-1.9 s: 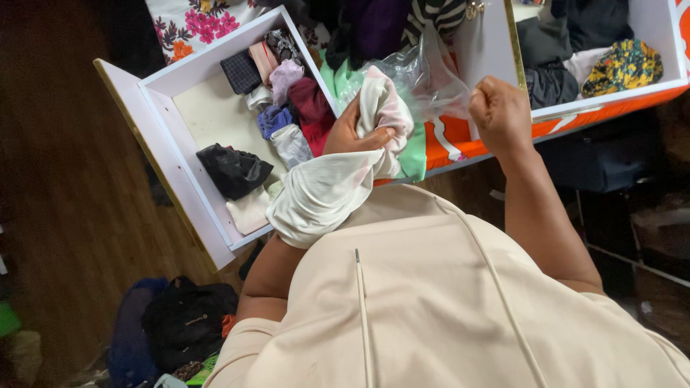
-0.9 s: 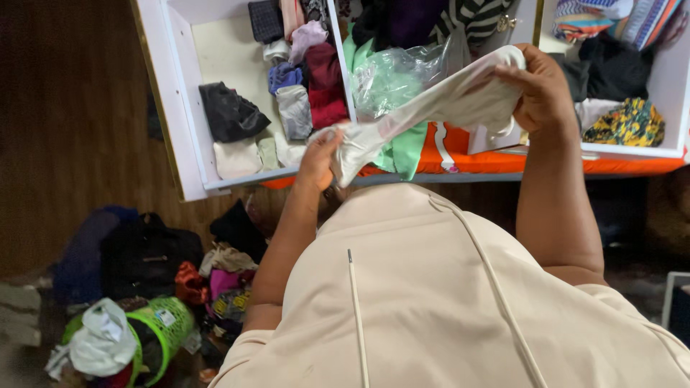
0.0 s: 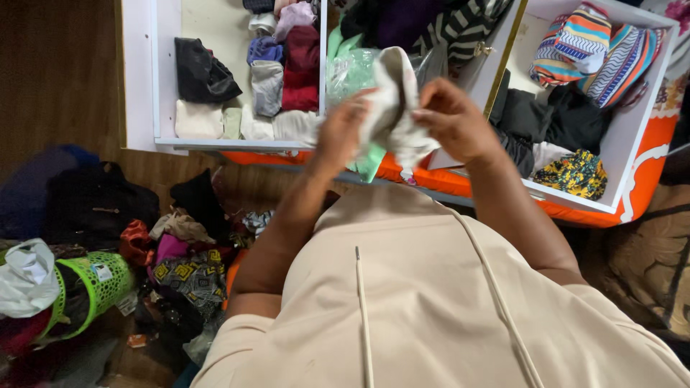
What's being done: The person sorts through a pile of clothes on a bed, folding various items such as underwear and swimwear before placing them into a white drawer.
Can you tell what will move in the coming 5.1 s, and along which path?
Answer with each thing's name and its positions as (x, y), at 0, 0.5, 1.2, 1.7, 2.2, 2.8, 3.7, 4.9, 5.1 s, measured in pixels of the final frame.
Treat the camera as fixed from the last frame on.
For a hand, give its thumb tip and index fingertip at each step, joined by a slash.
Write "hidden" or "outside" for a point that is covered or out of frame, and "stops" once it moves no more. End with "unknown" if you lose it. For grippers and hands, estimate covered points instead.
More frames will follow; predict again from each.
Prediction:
white garment with pink patches: (392, 108) (362, 138) (250, 37) (260, 25) (255, 114) (293, 51) (427, 94) (568, 47) (540, 49)
left hand: (367, 106)/(379, 90) (343, 128)/(359, 105) (288, 75)/(277, 23) (264, 56)/(263, 31) (282, 82)/(293, 73) (284, 72)/(308, 55) (395, 104)/(402, 92) (568, 44)/(570, 25) (564, 45)/(570, 24)
right hand: (417, 112)/(424, 104) (396, 146)/(382, 110) (301, 54)/(303, 12) (300, 36)/(305, 24) (276, 139)/(271, 122) (327, 42)/(340, 23) (442, 104)/(450, 94) (570, 54)/(565, 54) (528, 62)/(549, 51)

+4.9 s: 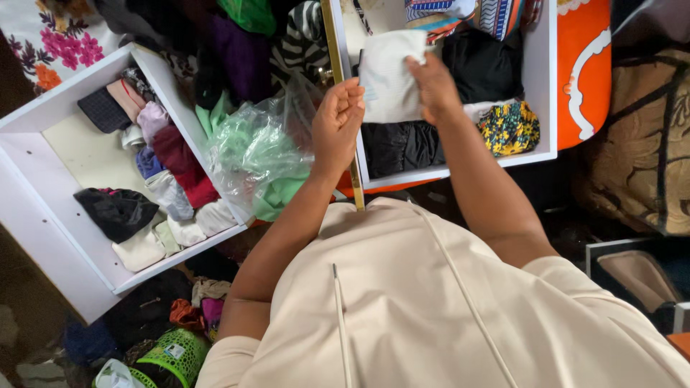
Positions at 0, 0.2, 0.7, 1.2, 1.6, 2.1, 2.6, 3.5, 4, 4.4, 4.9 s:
white garment with pink patches: (390, 75) (372, 81) (371, 80) (343, 128) stops
black garment: hidden hidden hidden outside outside (260, 13) (159, 119) (138, 221) (51, 306) (44, 348) outside
left hand: (363, 106)/(357, 85) (361, 107)/(355, 85) (352, 115)/(348, 94) (253, 149)/(252, 133) (212, 156)/(214, 141) (210, 145)/(212, 131) (174, 111)/(219, 112) (109, 206)/(106, 189) (113, 257)/(124, 234) (160, 306)/(141, 257) outside
right hand: (410, 62)/(411, 58) (380, 80)/(398, 55) (355, 113)/(354, 79) (278, 114)/(275, 96) (226, 78)/(223, 49) (258, 47)/(274, 22) (189, 214)/(172, 201) (283, 142)/(295, 147) (258, 238)/(266, 229) (203, 265)/(201, 236) (203, 200)/(205, 179)

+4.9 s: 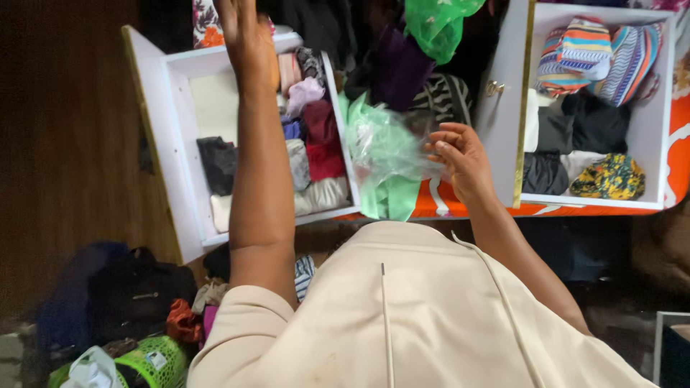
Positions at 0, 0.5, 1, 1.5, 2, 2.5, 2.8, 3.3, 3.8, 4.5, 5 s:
black garment: (311, 72) outside stops
purple garment: (401, 70) (401, 70) (348, 31) hidden hidden hidden outside stops
black and white striped garment: (442, 99) (442, 99) (442, 99) (442, 99) (350, 85) outside outside stops
green patterned bonnet: (440, 24) (440, 24) (440, 24) (440, 24) (440, 24) (440, 24) (384, 9) (377, 87) (480, 102) (397, 182) (390, 132)
left hand: (262, 13)/outside (407, 101)/(371, 60) (348, 49)/(337, 46) (337, 49)/(333, 41) (319, 51)/(322, 15) outside (353, 46)/(349, 1) (334, 77)/(343, 70) (357, 123)/(351, 113) (386, 204)/(385, 190) (381, 210)/(349, 164)
right hand: (440, 140)/(443, 122) (416, 103)/(413, 94) (406, 75)/(408, 69) (408, 94)/(411, 89) (369, 89)/(369, 86) (398, 75)/(400, 69) (411, 52)/(417, 42) (413, 62)/(401, 55) (508, 95)/(520, 95) (406, 216)/(384, 180) (385, 148)/(391, 144)

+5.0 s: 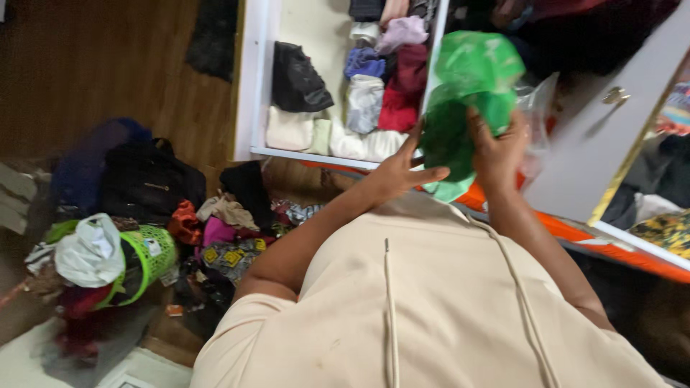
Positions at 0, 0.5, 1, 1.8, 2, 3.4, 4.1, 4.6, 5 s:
green patterned bonnet: (469, 108) (380, 112) (414, 129) (532, 178) (644, 178) outside (679, 90) outside outside
black satin bonnet: (299, 80) (299, 80) (327, 90) (493, 121) (580, 185) outside outside outside outside
left hand: (443, 172)/(423, 119) (361, 150)/(361, 125) (324, 99)/(311, 78) (473, 128)/(491, 84) (570, 208)/(593, 129) outside outside outside outside
right hand: (472, 111)/(478, 110) (369, 140)/(381, 118) (408, 133)/(413, 127) (507, 198)/(537, 182) (572, 207)/(612, 195) outside outside outside outside

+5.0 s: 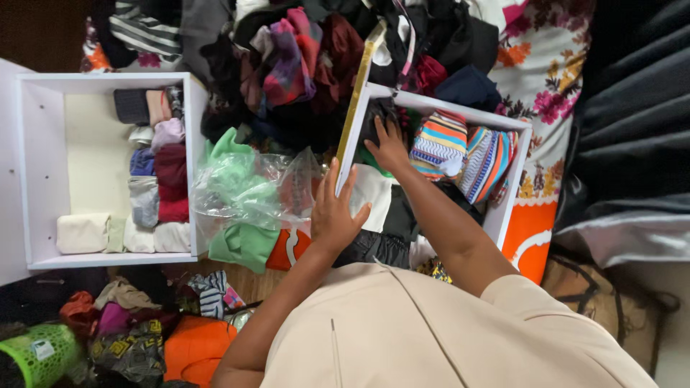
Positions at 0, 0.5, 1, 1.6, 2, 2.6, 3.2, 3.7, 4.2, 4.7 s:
black satin bonnet: (379, 124) (393, 134) (393, 134) (393, 134) (393, 134) (393, 134) (393, 134) hidden hidden hidden
crimson lace underwear: (428, 73) (439, 74) (440, 74) (455, 270) (401, 322) (293, 380) (91, 381) outside (43, 351) outside
left hand: (368, 206)/(355, 166) (385, 166)/(380, 141) (385, 164)/(380, 144) (431, 221)/(448, 198) (394, 316)/(398, 288) (266, 374)/(273, 357) (17, 384)/outside outside outside outside
right hand: (365, 143)/(378, 113) (430, 92)/(436, 74) (446, 87)/(455, 82) (473, 228)/(480, 212) (429, 300)/(424, 278) (324, 337)/(319, 320) (176, 345)/(156, 351) (59, 374)/(53, 351) (158, 275)/(166, 265) outside

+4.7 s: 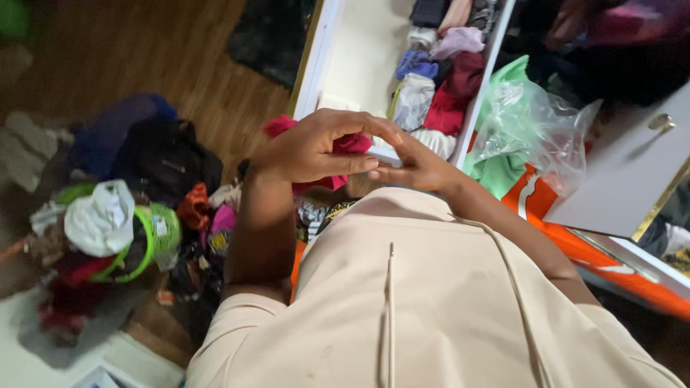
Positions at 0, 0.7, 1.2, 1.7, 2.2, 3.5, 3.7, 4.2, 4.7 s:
crimson lace underwear: (334, 145) (352, 126) (401, 130) (409, 148) (392, 152) (353, 54) stops
left hand: (379, 167)/(398, 142) (272, 99)/(276, 81) (403, 142)/(415, 112) (378, 119)/(379, 92) (352, 136)/(392, 136) (338, 82)/(335, 49) (335, 86)/(341, 59) (398, 99)/(408, 88) (488, 146)/(497, 136)
right hand: (375, 175)/(365, 126) (447, 162)/(452, 166) (423, 139)/(413, 126) (415, 132)/(425, 123) (403, 146)/(402, 138) (371, 90)/(380, 82) (385, 95)/(391, 89) (440, 138)/(439, 134) (534, 141)/(528, 137)

